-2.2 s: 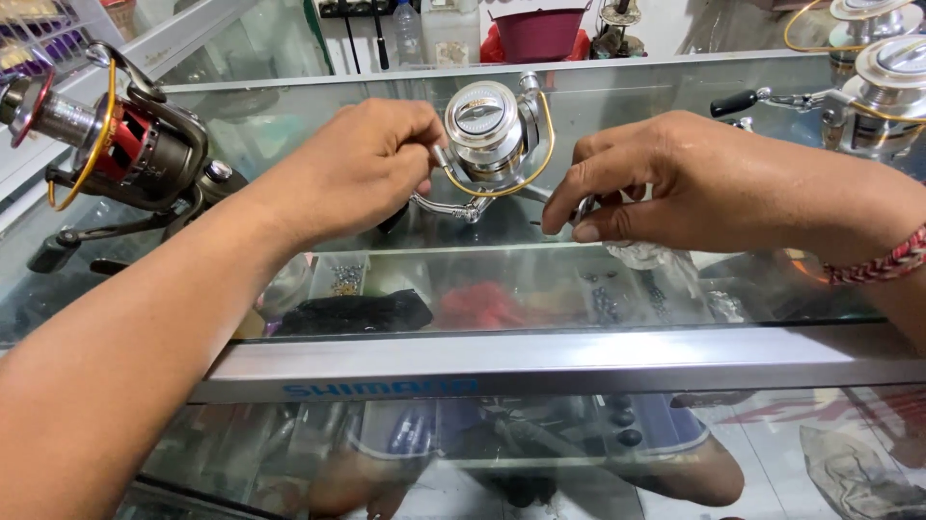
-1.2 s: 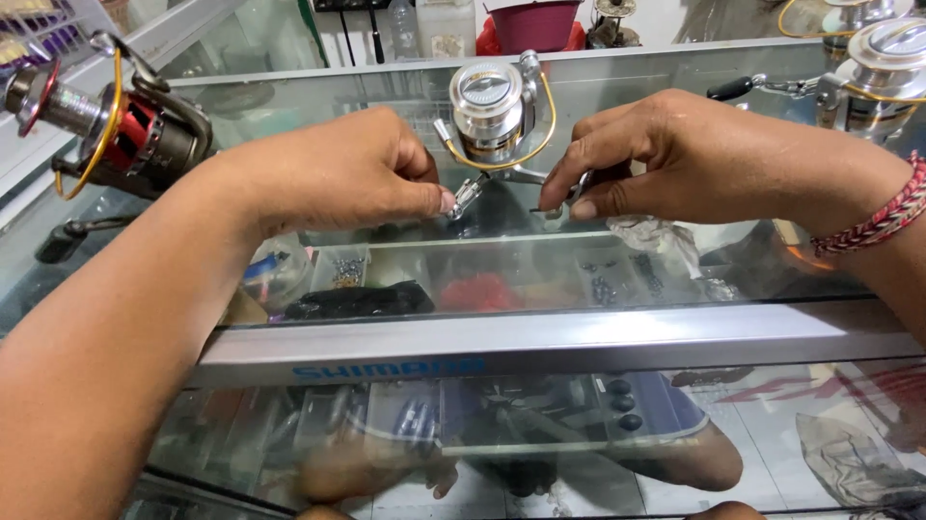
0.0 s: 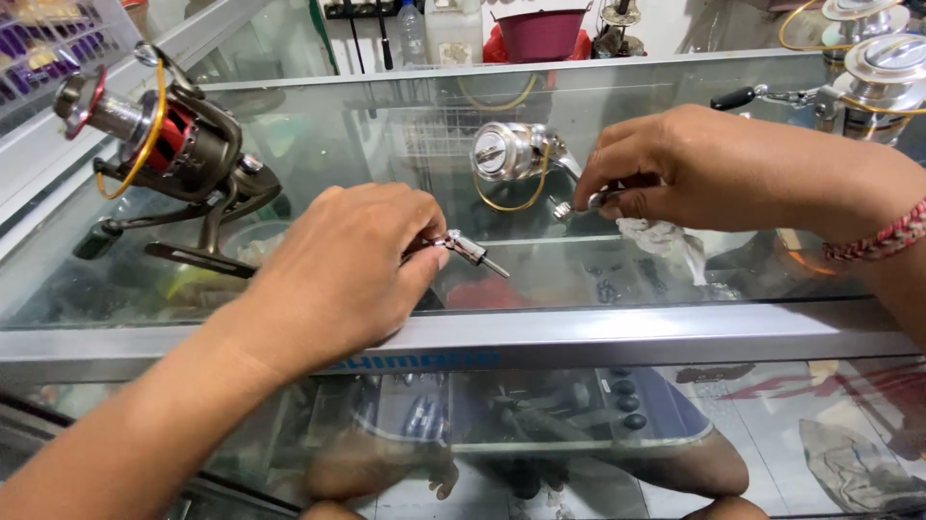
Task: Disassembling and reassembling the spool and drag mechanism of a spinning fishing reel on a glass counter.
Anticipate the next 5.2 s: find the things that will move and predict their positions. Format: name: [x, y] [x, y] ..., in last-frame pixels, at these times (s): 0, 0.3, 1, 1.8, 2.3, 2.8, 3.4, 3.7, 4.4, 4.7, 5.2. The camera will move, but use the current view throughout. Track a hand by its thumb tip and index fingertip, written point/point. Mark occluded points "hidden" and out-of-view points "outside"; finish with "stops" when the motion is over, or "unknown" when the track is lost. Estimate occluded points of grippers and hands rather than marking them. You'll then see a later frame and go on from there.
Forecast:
small silver spinning reel with gold bail: [522, 156] [515, 142] [515, 142] [515, 142] [515, 142] [515, 142] [515, 142] [515, 142] [515, 142] [515, 142] [511, 135]
chrome reel crank handle: [457, 244] [451, 238] [534, 263] [558, 264] [571, 278] [562, 274] [573, 261] [569, 281] [448, 235] [433, 231] hidden
crumpled white tissue: [666, 243] [666, 243] [667, 261] [694, 288] [681, 296] [679, 300] [702, 288] [704, 285] [719, 227] [666, 216] [679, 233]
left hand: [440, 252]/[428, 251] [434, 260]/[469, 203] [521, 277]/[499, 276] [563, 276]/[545, 249] [571, 286]/[553, 262] [561, 282]/[545, 261] [560, 289]/[548, 260] [530, 290]/[542, 290] [449, 245]/[425, 255] [428, 232]/[397, 217] [513, 226]/[537, 225]
right hand: [606, 205]/[580, 209] [649, 198]/[619, 173] [625, 269]/[626, 260] [613, 285]/[636, 291] [603, 306]/[610, 302] [610, 297]/[619, 301] [628, 289]/[648, 288] [622, 291]/[637, 286] [654, 235]/[663, 225] [639, 233]/[649, 232] [603, 191]/[568, 166]

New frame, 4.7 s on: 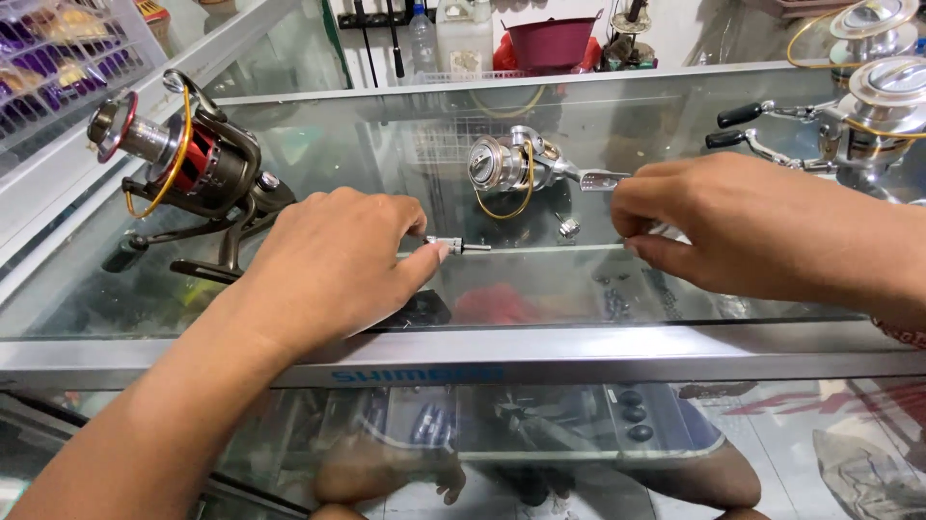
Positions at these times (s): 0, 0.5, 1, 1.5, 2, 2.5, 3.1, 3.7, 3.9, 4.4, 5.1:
small chrome handle screw cap: [567, 227] [561, 233] [555, 241] [547, 249] [559, 211] [552, 212] [559, 221] hidden hidden hidden hidden
crumpled white tissue: [668, 234] [680, 252] [680, 252] [661, 251] [592, 198] [584, 193] [589, 208] [596, 214] [601, 213] [590, 215] [593, 239]
left hand: [437, 248]/[406, 231] [519, 242]/[542, 242] [499, 290]/[547, 260] [544, 279]/[569, 264] [571, 234]/[574, 218] [551, 230]/[561, 212] [560, 242]/[559, 220] [561, 226]/[571, 225] [567, 224]/[572, 214] [561, 232]/[533, 244] [560, 245]/[546, 256]
right hand: [643, 248]/[653, 247] [608, 208]/[573, 183] [630, 220]/[593, 205] [675, 292]/[641, 267] [590, 245]/[578, 243] [579, 226]/[583, 230] [576, 244]/[587, 241] [578, 250]/[581, 257] [576, 244]/[586, 253] [572, 250]/[584, 249] [564, 273]/[592, 276]

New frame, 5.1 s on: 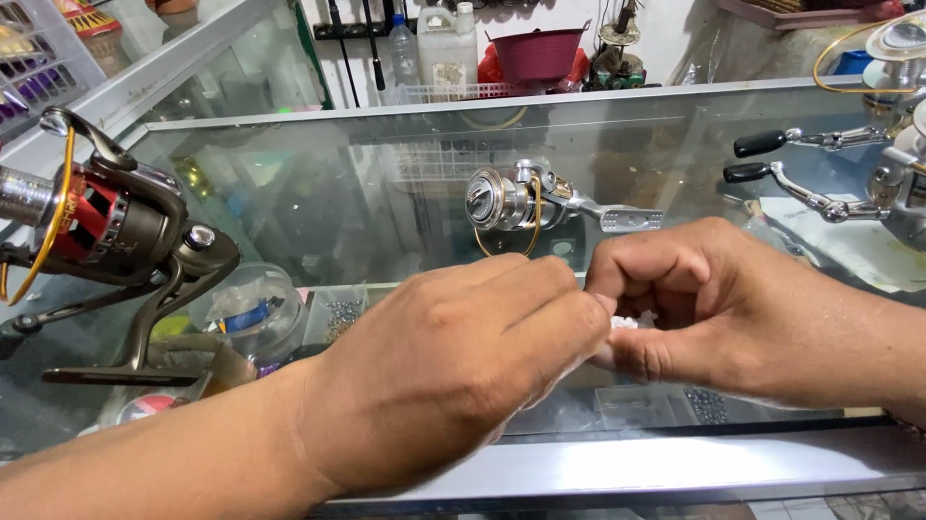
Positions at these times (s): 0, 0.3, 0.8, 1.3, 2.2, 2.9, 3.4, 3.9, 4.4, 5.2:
small silver spinning reel with gold bail: [521, 199] [521, 199] [521, 199] [521, 199] [521, 199] [521, 199] [533, 197] [525, 165] [501, 203] [565, 297]
small chrome handle screw cap: hidden hidden [575, 313] [584, 326] [555, 337] [494, 347] [477, 342] [477, 342] [477, 342] hidden
crumpled white tissue: [625, 322] [638, 324] [626, 296] [642, 302] [713, 277] [699, 313] stops
left hand: [584, 337]/[565, 350] [579, 349]/[595, 343] [574, 326]/[548, 321] [579, 341]/[551, 332] [550, 357]/[504, 347] [500, 372]/[455, 340] [505, 215]/[482, 191] [482, 195]/[482, 95] [513, 252]/[523, 165] [542, 313]/[547, 254]
right hand: [582, 354]/[616, 356] [589, 360]/[615, 356] [591, 326]/[605, 317] [599, 332]/[615, 328] [661, 287]/[661, 281] [707, 244]/[679, 202] [612, 246]/[613, 232] [613, 204]/[614, 207] [593, 258]/[595, 242] [579, 301]/[595, 253]

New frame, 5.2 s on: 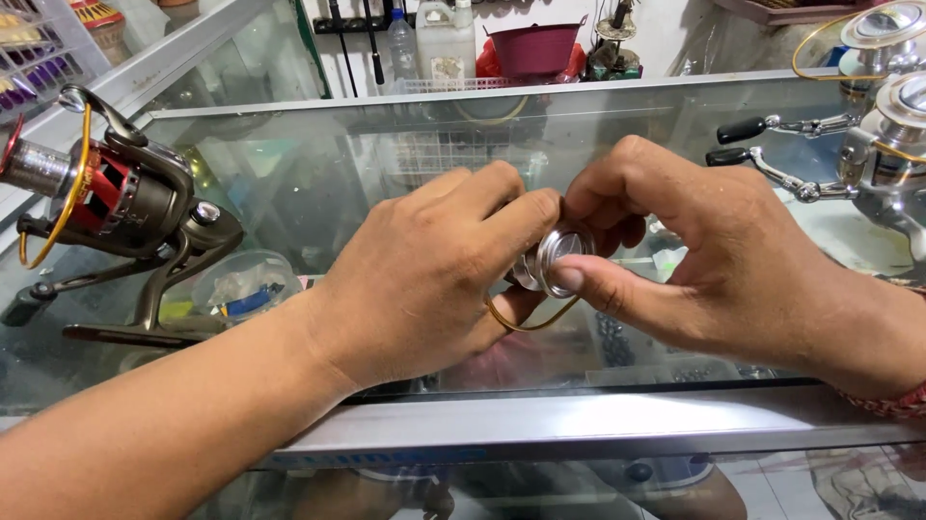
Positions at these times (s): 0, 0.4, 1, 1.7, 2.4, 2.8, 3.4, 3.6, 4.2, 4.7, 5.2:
left hand: [529, 286]/[534, 228] [532, 288]/[541, 222] [509, 290]/[536, 227] [546, 286]/[529, 246] [516, 288]/[528, 231] [551, 290]/[531, 242] [528, 293]/[527, 230] [509, 285]/[525, 228] [541, 285]/[533, 239] [540, 295]/[541, 232] [523, 284]/[523, 231]
right hand: [562, 270]/[577, 226] [583, 283]/[582, 241] [582, 268]/[569, 262] [584, 296]/[582, 259] [586, 257]/[563, 278] [571, 293]/[598, 260] [592, 254]/[563, 267] [578, 291]/[541, 289] [564, 297]/[599, 267] [588, 296]/[590, 263] [578, 265]/[570, 276]

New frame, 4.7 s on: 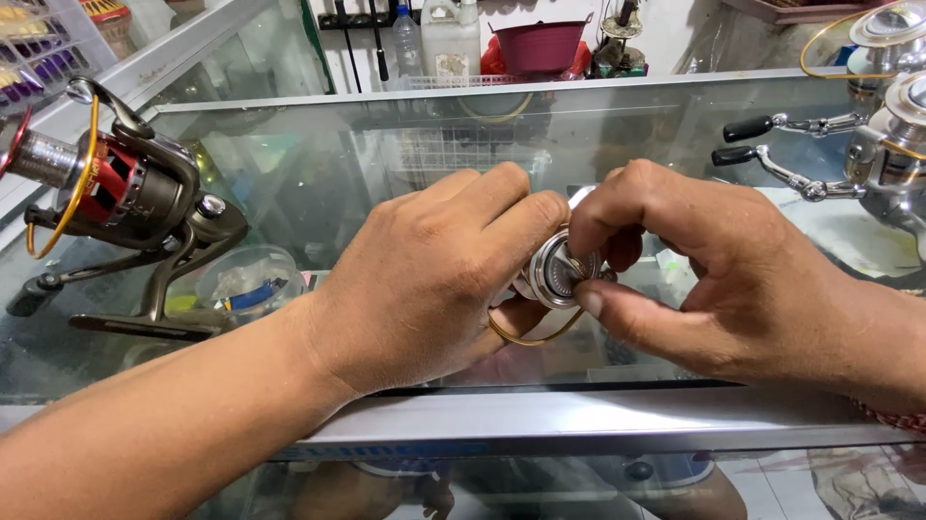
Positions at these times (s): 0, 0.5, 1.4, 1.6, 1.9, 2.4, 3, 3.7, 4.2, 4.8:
left hand: [543, 291]/[544, 228] [525, 280]/[526, 227] [528, 267]/[529, 227] [537, 277]/[527, 236] [522, 277]/[533, 224] [540, 279]/[533, 239] [533, 269]/[528, 236] [535, 274]/[532, 237] [527, 278]/[533, 224] [505, 279]/[527, 228]
right hand: [591, 293]/[593, 260] [581, 261]/[572, 272] [603, 242]/[575, 250] [594, 251]/[578, 234] [584, 274]/[563, 281] [575, 295]/[596, 254] [589, 292]/[583, 236] [580, 272]/[592, 242] [590, 257]/[600, 241] [598, 256]/[601, 240]

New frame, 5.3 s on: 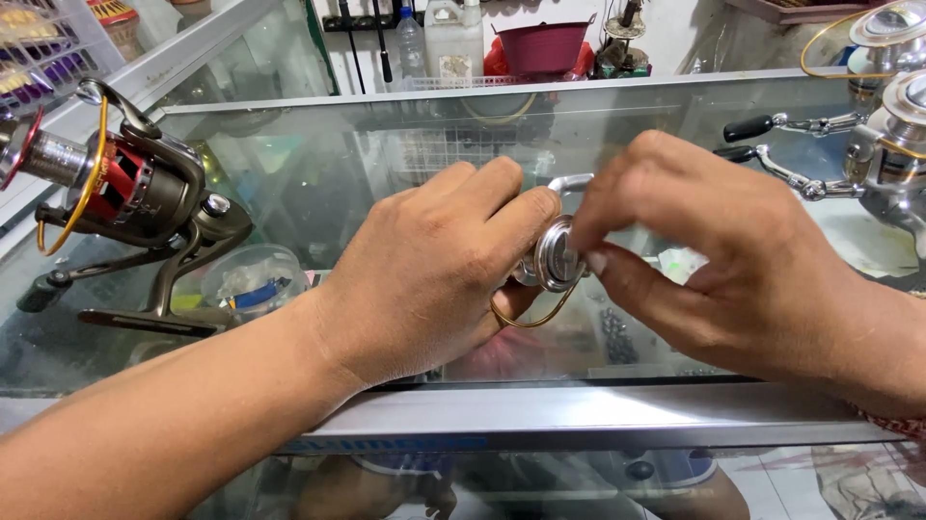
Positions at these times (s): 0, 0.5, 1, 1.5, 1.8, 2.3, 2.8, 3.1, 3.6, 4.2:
left hand: [505, 264]/[521, 229] [493, 275]/[519, 227] [499, 276]/[519, 227] [495, 277]/[522, 229] stops
right hand: [594, 242]/[581, 252] [625, 250]/[564, 284] [580, 259]/[568, 255] [578, 273]/[588, 248] [608, 253]/[565, 278] [602, 263]/[567, 296] [575, 272]/[587, 244] [610, 251]/[566, 286] [587, 263]/[575, 251] [580, 264]/[580, 247]

